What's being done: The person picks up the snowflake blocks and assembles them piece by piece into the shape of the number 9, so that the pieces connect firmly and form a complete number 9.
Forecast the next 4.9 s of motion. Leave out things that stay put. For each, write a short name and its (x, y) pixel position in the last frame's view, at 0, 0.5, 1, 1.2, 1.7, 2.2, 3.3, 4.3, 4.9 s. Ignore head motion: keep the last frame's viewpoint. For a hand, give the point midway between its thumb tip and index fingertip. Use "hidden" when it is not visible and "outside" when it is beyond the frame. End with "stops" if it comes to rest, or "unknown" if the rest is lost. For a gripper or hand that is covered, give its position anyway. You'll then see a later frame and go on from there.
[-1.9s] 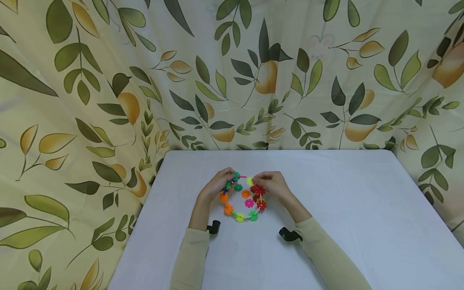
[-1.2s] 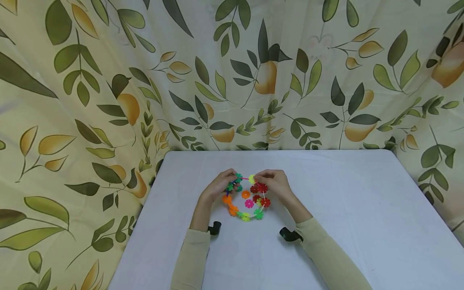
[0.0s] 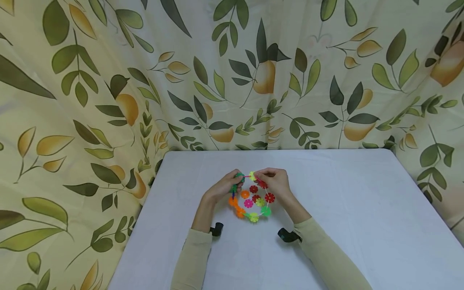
multicolored snowflake block ring: (251, 197) (246, 196) (242, 199) (240, 199) (239, 198) (242, 199) stops
red snowflake block: (254, 189) (254, 189) (254, 189) (254, 189) (254, 189) hidden (248, 173) (245, 173) (244, 171)
right hand: (264, 173) (264, 176) (265, 180) (264, 183) (264, 186) (266, 183) (257, 170) (252, 173) (253, 171)

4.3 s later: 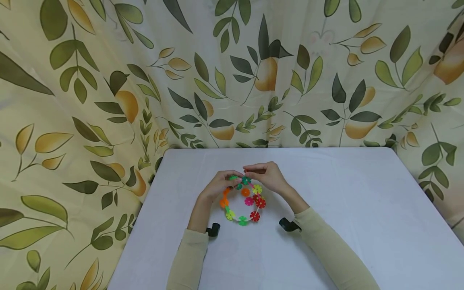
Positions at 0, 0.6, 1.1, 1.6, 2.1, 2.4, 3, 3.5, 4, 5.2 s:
red snowflake block: (246, 171) (245, 169) (238, 172) (235, 173) (237, 174) (238, 174) (240, 174) stops
orange snowflake block: (246, 192) (246, 192) (246, 192) (246, 192) (248, 179) (250, 171) (242, 167) (240, 167) stops
right hand: (253, 172) (254, 169) (259, 178) (256, 188) (260, 181) (259, 168) (252, 163) (249, 165) (250, 164) (255, 165)

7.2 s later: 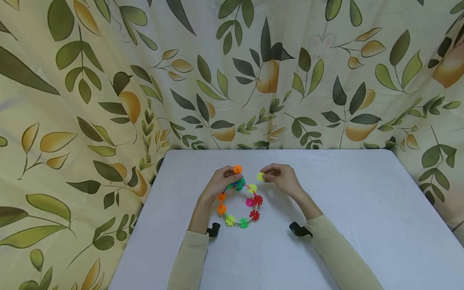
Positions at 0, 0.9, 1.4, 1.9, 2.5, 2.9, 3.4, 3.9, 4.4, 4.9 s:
yellow snowflake block: (261, 176) (247, 166) (247, 163) (244, 164) (245, 166) (240, 167) (239, 167) (238, 167) (240, 168) (242, 169)
red snowflake block: hidden (258, 198) (258, 198) (258, 198) (258, 198) (258, 198) (258, 198) (258, 195) (253, 164) (250, 162)
right hand: (270, 175) (258, 164) (257, 162) (254, 163) (255, 164) (260, 172) (267, 196) (267, 192) (264, 163) (260, 160)

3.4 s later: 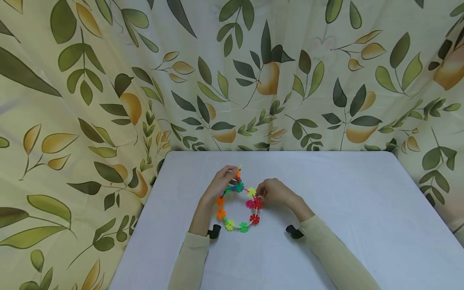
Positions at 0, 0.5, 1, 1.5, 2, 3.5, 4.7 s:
red snowflake block: (258, 198) (258, 197) (254, 166) (250, 164) (248, 165) (247, 170) (240, 168)
left hand: (246, 170) (248, 170) (250, 172) (252, 173) (251, 174) (254, 174) (249, 171)
right hand: (267, 198) (268, 193) (264, 164) (260, 162) (259, 163) (259, 167) (259, 195)

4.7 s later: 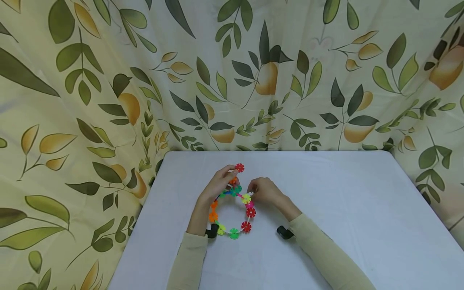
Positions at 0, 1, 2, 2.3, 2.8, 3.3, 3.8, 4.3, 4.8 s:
white snowflake block: (250, 193) (248, 167) (248, 167) (247, 167) (248, 170) (246, 170) (242, 167) stops
pink snowflake block: (250, 206) (250, 206) (250, 206) (250, 206) (250, 206) (250, 206) (250, 206) (250, 204) (253, 186)
right hand: (258, 195) (260, 168) (259, 167) (258, 167) (259, 169) (257, 170) (256, 195) (258, 203) (261, 184)

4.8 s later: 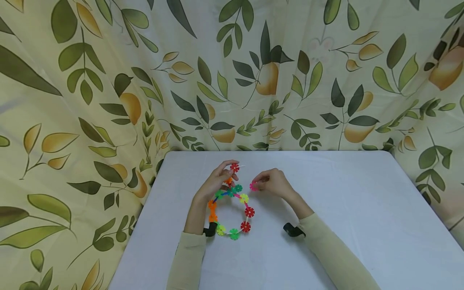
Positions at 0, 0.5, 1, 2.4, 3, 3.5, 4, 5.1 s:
pink snowflake block: (254, 186) (253, 167) (251, 169) (251, 172) (248, 172) (246, 170) (245, 170) (241, 168)
dark green snowflake block: (238, 188) (238, 188) (238, 188) (238, 188) (238, 188) (238, 188) (239, 189) (247, 174)
right hand: (262, 184) (263, 165) (262, 166) (262, 170) (259, 169) (252, 181) (248, 191) (257, 174)

